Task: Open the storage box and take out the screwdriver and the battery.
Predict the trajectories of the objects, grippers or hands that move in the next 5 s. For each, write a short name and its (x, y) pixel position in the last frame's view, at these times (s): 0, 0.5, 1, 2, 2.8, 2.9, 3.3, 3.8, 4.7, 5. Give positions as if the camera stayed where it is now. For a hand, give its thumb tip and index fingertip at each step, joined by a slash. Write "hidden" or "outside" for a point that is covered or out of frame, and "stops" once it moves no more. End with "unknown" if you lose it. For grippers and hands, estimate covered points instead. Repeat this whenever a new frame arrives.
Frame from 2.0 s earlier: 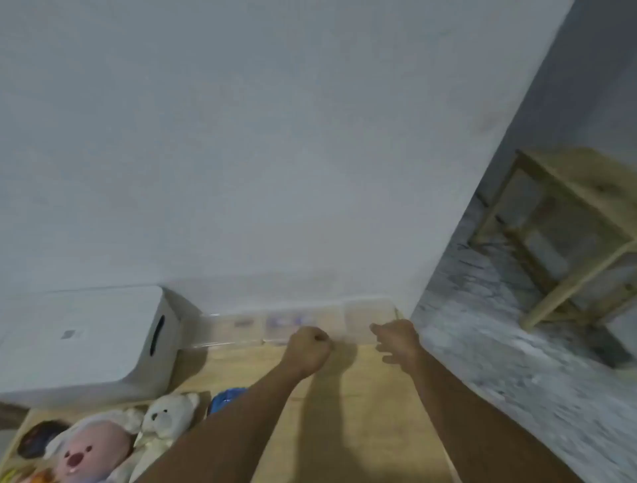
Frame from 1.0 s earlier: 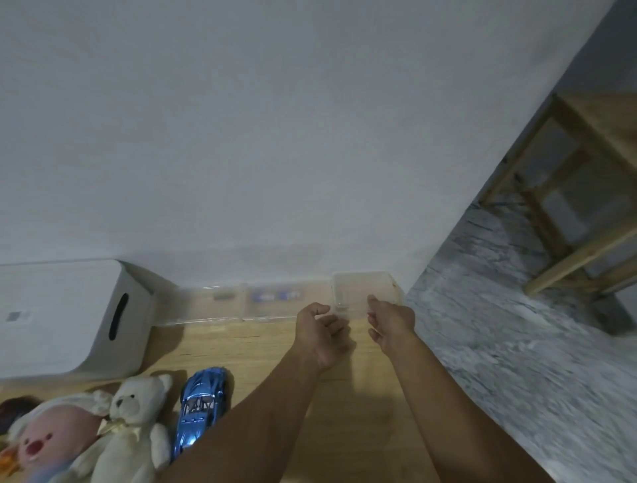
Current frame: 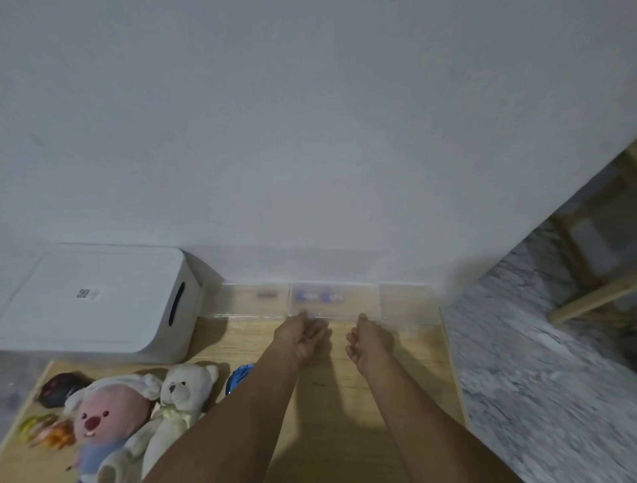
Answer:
small black-handled screwdriver: (265, 295) (265, 295) (265, 295) (265, 295) (257, 297) (257, 298) (255, 303) (262, 319) (307, 370) (307, 370)
left hand: (310, 313)/(314, 314) (297, 299)/(304, 315) (225, 324)/(223, 322) (218, 314)/(220, 319) (230, 336)/(221, 298) (229, 336)/(221, 298) (229, 340)/(221, 301) (228, 342)/(224, 306) (277, 339)/(285, 323) (290, 353)/(301, 333)
right hand: (359, 315)/(352, 323) (360, 303)/(351, 317) (264, 318)/(266, 324) (259, 299)/(262, 293) (268, 295)/(261, 293) (267, 292)/(263, 290) (262, 305)/(256, 302) (273, 320)/(264, 317) (327, 345)/(323, 339) (335, 323)/(331, 316)

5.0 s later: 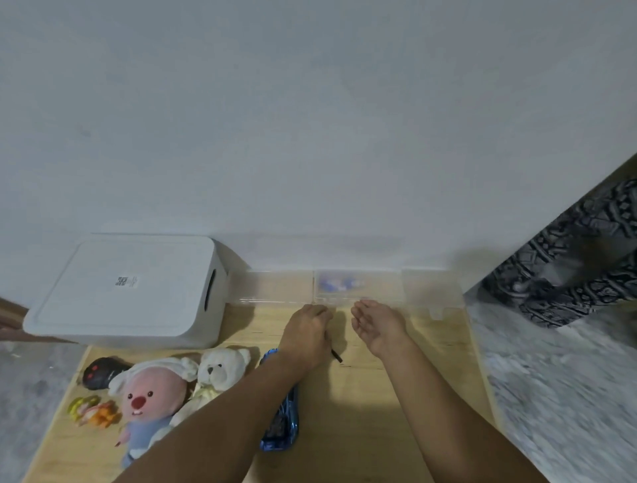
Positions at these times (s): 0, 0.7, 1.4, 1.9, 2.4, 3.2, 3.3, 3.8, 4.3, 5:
blue toy car: (282, 413) (282, 413) (282, 413) (282, 413) (282, 413) (282, 413) (282, 413) (282, 413) (282, 413) (290, 397)
bunch of blue batteries: (338, 285) (338, 285) (331, 295) (327, 296) (328, 296) (349, 290) (356, 297) (359, 331) (358, 333) (353, 335)
left hand: (319, 336)/(328, 317) (327, 334)/(326, 294) (321, 330)/(326, 297) (324, 335)/(325, 297) (319, 337)/(325, 298) (323, 339)/(324, 300) (325, 340)/(324, 299) (337, 347)/(324, 299) (317, 347)/(322, 306) (293, 376)/(269, 355)
right hand: (361, 307)/(357, 301) (348, 286)/(346, 290) (351, 290)/(345, 286) (330, 283)/(329, 292) (330, 291)/(327, 291) (348, 291)/(345, 284) (353, 301)/(350, 292) (357, 335)/(369, 319) (356, 336)/(371, 327) (353, 350)/(355, 338)

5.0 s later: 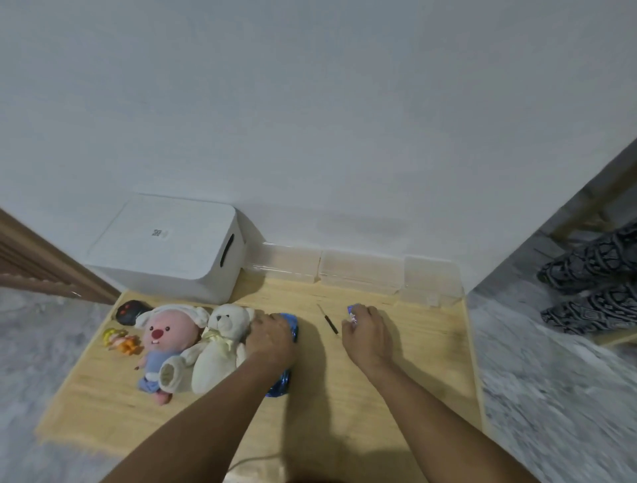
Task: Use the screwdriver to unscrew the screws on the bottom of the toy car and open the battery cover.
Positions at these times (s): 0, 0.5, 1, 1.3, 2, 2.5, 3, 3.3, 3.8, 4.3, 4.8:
blue toy car: (285, 354) (290, 348) (269, 314) (263, 306) (282, 286) (276, 282) (281, 281) (282, 279) (286, 281) stops
small black-handled screwdriver: (329, 322) (326, 316) (325, 305) (311, 285) (305, 250) (295, 245) (302, 241) (301, 238) (305, 237) stops
black battery cover: hidden hidden hidden (271, 304) (290, 284) (284, 280) (288, 278) (290, 276) (294, 277) stops
left hand: (290, 336)/(271, 315) (292, 354)/(279, 319) (274, 310)/(274, 302) (267, 293)/(274, 293) (283, 272)/(271, 237) (276, 268)/(265, 234) (281, 267)/(272, 232) (282, 264)/(270, 230) (287, 265)/(275, 231) (288, 265)/(277, 231) (289, 268)/(279, 233)
right hand: (347, 321)/(351, 311) (336, 326)/(335, 320) (331, 308)/(328, 305) (317, 283)/(313, 278) (310, 245)/(312, 241) (297, 239)/(300, 234) (302, 237)/(306, 231) (301, 236)/(302, 230) (305, 232)/(303, 225) (307, 229)/(307, 216) (307, 232)/(305, 218)

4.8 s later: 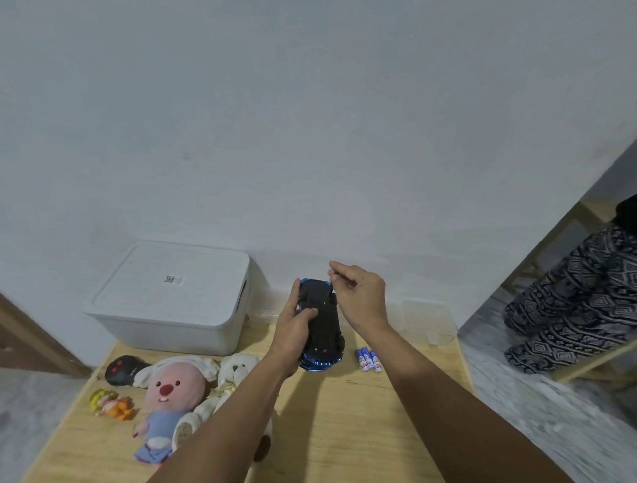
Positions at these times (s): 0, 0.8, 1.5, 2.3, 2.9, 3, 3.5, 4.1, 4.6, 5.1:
blue toy car: (320, 325) (319, 324) (323, 327) (319, 338) (314, 349) (313, 349) (311, 354) (296, 359) stops
small black-handled screwdriver: (331, 280) (331, 279) (347, 274) (334, 304) (326, 324) (325, 324) hidden hidden hidden (331, 369)
black battery cover: (322, 322) (321, 321) (325, 323) (322, 338) (316, 347) (315, 347) (313, 351) (299, 356) stops
left hand: (316, 311)/(303, 278) (315, 310)/(302, 277) (319, 313)/(306, 279) (316, 329)/(308, 288) (309, 337)/(302, 300) (308, 336)/(301, 301) (304, 340)/(303, 306) (290, 344)/(282, 314) (287, 343)/(277, 315) (287, 339)/(277, 315)
right hand: (334, 275)/(331, 263) (338, 272)/(331, 262) (348, 274)/(334, 267) (331, 312)/(333, 311) (318, 324)/(317, 327) (317, 324)/(318, 327) (318, 327)/(316, 327) (344, 370)/(335, 359) (345, 378)/(333, 367) (330, 366)/(334, 357)

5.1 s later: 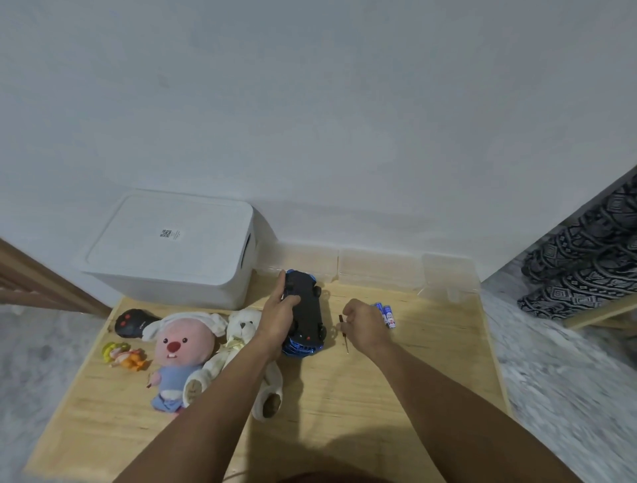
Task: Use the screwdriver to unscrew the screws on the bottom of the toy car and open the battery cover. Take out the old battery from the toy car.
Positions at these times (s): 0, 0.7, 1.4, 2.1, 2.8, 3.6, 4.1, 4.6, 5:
blue toy car: (304, 313) (313, 320) (299, 312) (290, 302) (308, 297) (292, 300) (301, 303) (302, 302) (308, 302)
black battery cover: (306, 311) (315, 314) (321, 307) (317, 340) stops
blue and white AA battery: hidden hidden (298, 298) (290, 289) (308, 283) (339, 295) (350, 309) (341, 279) (348, 295)
blue and white AA battery: hidden hidden (299, 304) (291, 296) (310, 293) (293, 294) (302, 298) (303, 297) (309, 296)
blue and white AA battery: hidden hidden (301, 310) (292, 303) (310, 300) (294, 300) (303, 304) (305, 303) (310, 303)
left hand: (296, 297)/(285, 271) (302, 300)/(303, 274) (288, 294)/(280, 272) (276, 286)/(271, 263) (297, 283)/(288, 255) (279, 284)/(269, 261) (289, 287)/(279, 263) (290, 286)/(283, 263) (294, 284)/(288, 261)
right hand: (342, 322)/(346, 313) (322, 292)/(315, 283) (325, 296)/(328, 289) (335, 310)/(327, 304) (329, 284)/(319, 283) (346, 300)/(344, 298) (354, 315)/(356, 314) (348, 286)/(343, 275) (336, 278)/(330, 277)

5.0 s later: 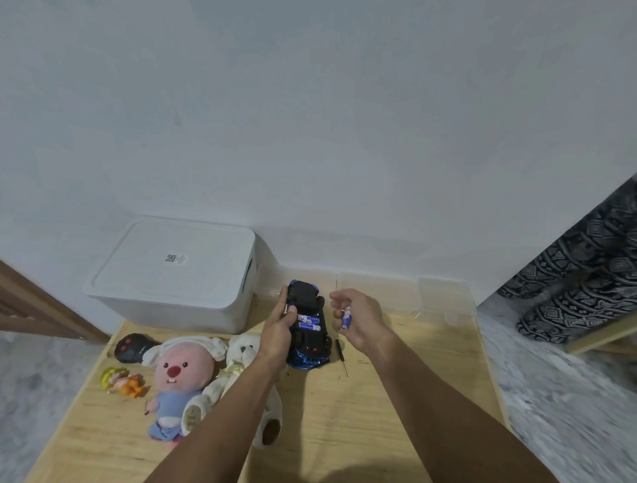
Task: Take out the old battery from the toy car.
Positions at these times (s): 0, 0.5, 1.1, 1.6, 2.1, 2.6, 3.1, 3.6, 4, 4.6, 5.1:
blue toy car: (308, 326) (308, 323) (311, 321) (314, 323) (315, 322) (313, 319) (312, 314) (315, 311) (321, 319) (333, 351) (342, 417)
blue and white AA battery: (346, 318) hidden hidden hidden hidden (352, 314) (349, 329) (353, 321) (366, 325) (407, 346) (429, 376)
blue and white AA battery: (309, 320) (308, 317) (311, 316) (314, 317) (317, 318) (335, 294) (346, 310) (358, 326) (380, 333) (414, 343) (437, 373)
blue and white AA battery: (310, 327) (310, 324) (314, 323) (320, 329) (321, 327) (317, 322) (317, 317) (322, 311) (338, 304) (407, 330) (428, 362)
left hand: (294, 307)/(289, 285) (297, 308)/(292, 282) (310, 333)/(294, 283) (311, 340)/(304, 282) (311, 338)/(307, 283) (306, 329)/(299, 282) (304, 303)/(294, 274) (305, 299)/(295, 269) (316, 305)/(313, 289) (341, 343)/(338, 327) (357, 425)/(324, 408)
right hand: (335, 301)/(329, 300) (306, 312)/(317, 313) (305, 309)/(329, 315) (313, 318)/(324, 322) (319, 321)/(313, 315) (339, 292)/(330, 287) (337, 322)/(328, 321) (342, 305)/(333, 309) (349, 304)/(348, 303) (401, 324)/(392, 316) (422, 356)/(413, 346)

